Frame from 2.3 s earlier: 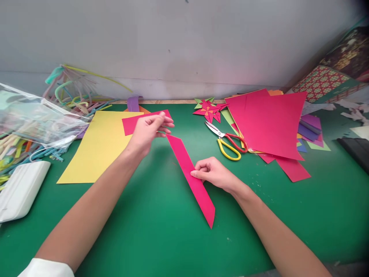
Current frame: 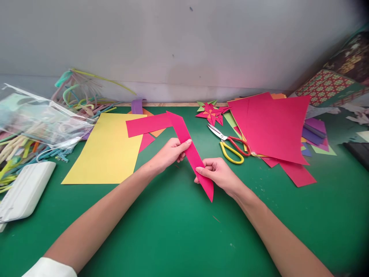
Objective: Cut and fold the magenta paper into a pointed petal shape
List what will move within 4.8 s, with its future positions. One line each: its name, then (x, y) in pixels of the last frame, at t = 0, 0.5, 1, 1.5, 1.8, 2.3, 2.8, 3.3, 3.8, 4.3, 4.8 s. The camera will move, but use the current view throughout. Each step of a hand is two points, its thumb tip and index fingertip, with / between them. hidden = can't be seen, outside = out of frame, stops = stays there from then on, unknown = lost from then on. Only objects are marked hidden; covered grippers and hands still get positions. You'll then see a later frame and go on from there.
magenta paper strip with slanted ends: (193, 156) (188, 156) (195, 172) (205, 176) (202, 178) (199, 171) (200, 166) (202, 172) (204, 180) (203, 180) (201, 153)
left hand: (195, 141)/(185, 156) (175, 123)/(171, 135) (194, 148)/(187, 154) (202, 153)/(194, 160) (201, 151)/(193, 159) (204, 154)/(197, 162) (202, 156)/(195, 163) (207, 157)/(203, 159) (208, 156)/(205, 157) (206, 164)/(207, 161) (195, 152)/(189, 145)
right hand: (195, 167)/(197, 174) (193, 170)/(195, 176) (198, 168)/(192, 156) (198, 166)/(197, 158) (200, 168)/(196, 163) (198, 161)/(198, 167) (200, 160)/(202, 166) (206, 157)/(202, 155) (209, 161)/(203, 160) (208, 160)/(201, 161) (207, 154)/(208, 146)

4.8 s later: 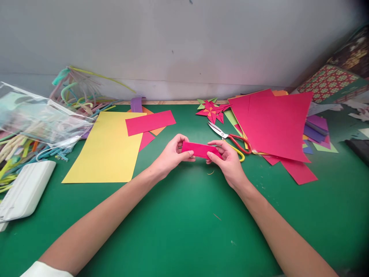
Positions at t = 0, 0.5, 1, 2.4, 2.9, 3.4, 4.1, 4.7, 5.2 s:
magenta paper strip with slanted ends: (201, 151) (200, 160) (202, 161) (200, 172) stops
left hand: (196, 150)/(190, 143) (201, 161)/(195, 166) (205, 162)/(199, 166) (202, 162)/(205, 154) (202, 162)/(203, 155) (203, 164)/(204, 157) (201, 160)/(202, 164) stops
right hand: (207, 152)/(208, 144) (209, 152)/(214, 135) (205, 153)/(204, 154) (210, 150)/(209, 152) (209, 150)/(209, 153) (211, 150)/(209, 154) (204, 154)/(206, 158) (207, 152)/(207, 155) (203, 155)/(203, 158)

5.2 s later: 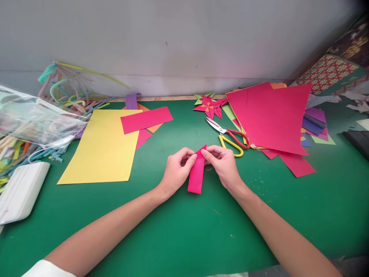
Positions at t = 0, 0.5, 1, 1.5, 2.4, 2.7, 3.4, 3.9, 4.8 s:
left hand: (198, 156)/(198, 160) (200, 157)/(198, 155) (200, 157)/(199, 155) (200, 158)/(199, 152) (200, 158)/(201, 153) (201, 159)/(201, 154) (201, 159)/(201, 155) (199, 156)/(197, 160) (199, 157)/(197, 160)
right hand: (201, 151)/(201, 154) (201, 150)/(203, 156) (204, 148)/(205, 150) stops

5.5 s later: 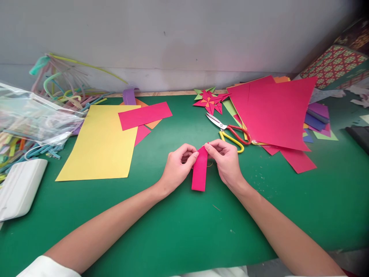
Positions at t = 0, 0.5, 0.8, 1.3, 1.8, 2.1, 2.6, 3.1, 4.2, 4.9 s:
magenta paper strip with slanted ends: (199, 169) (200, 169) (201, 169) (200, 169) (201, 170) (203, 170) (202, 173) (201, 168) (181, 142) (184, 149)
left hand: (199, 153)/(197, 157) (200, 153)/(198, 156) (201, 155)/(198, 156) (200, 154)/(199, 156) (200, 155)/(198, 157) (202, 156)/(200, 158) (203, 155)/(200, 159) (198, 151)/(196, 157) (176, 125)/(173, 132) (180, 132)/(177, 138)
right hand: (204, 145)/(206, 148) (204, 145)/(206, 149) (204, 144)/(206, 148) (205, 144)/(206, 149) (204, 145)/(205, 149) (204, 146)/(204, 149) (202, 148)/(203, 151) (201, 149)/(198, 150) (194, 159)/(196, 159) (190, 163)/(188, 167)

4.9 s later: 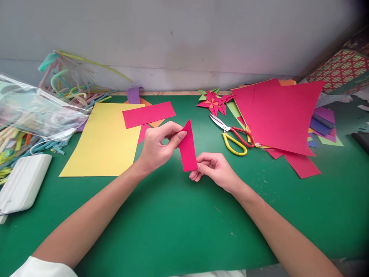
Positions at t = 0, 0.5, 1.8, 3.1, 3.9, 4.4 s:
magenta paper strip with slanted ends: (187, 149) (191, 152) (197, 160) (189, 149) (189, 147) (186, 143)
left hand: (185, 133)/(181, 138) (189, 136)/(187, 142) (196, 146)/(194, 152) (188, 135)/(185, 141) (188, 133)/(185, 138) (185, 126)/(179, 134)
right hand: (193, 163)/(190, 168) (190, 162)/(186, 158) (191, 159)/(188, 161) (186, 168)/(182, 169) (188, 165)/(183, 170) (192, 159)/(184, 171)

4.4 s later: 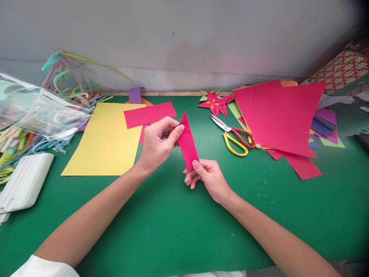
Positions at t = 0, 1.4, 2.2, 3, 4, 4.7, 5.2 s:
magenta paper strip with slanted ends: (187, 144) (195, 135) (201, 160) (209, 175) (208, 175) stops
left hand: (186, 127)/(181, 134) (175, 113)/(171, 120) (208, 147)/(207, 147) (203, 152)/(206, 158) (194, 150)/(200, 155) (196, 152)/(192, 161) (196, 157)/(198, 160)
right hand: (193, 160)/(185, 171) (204, 149)/(201, 160) (216, 145)/(209, 151) (214, 148)/(207, 157) (206, 153)/(198, 160) (202, 156)/(196, 163) (198, 162)/(201, 173)

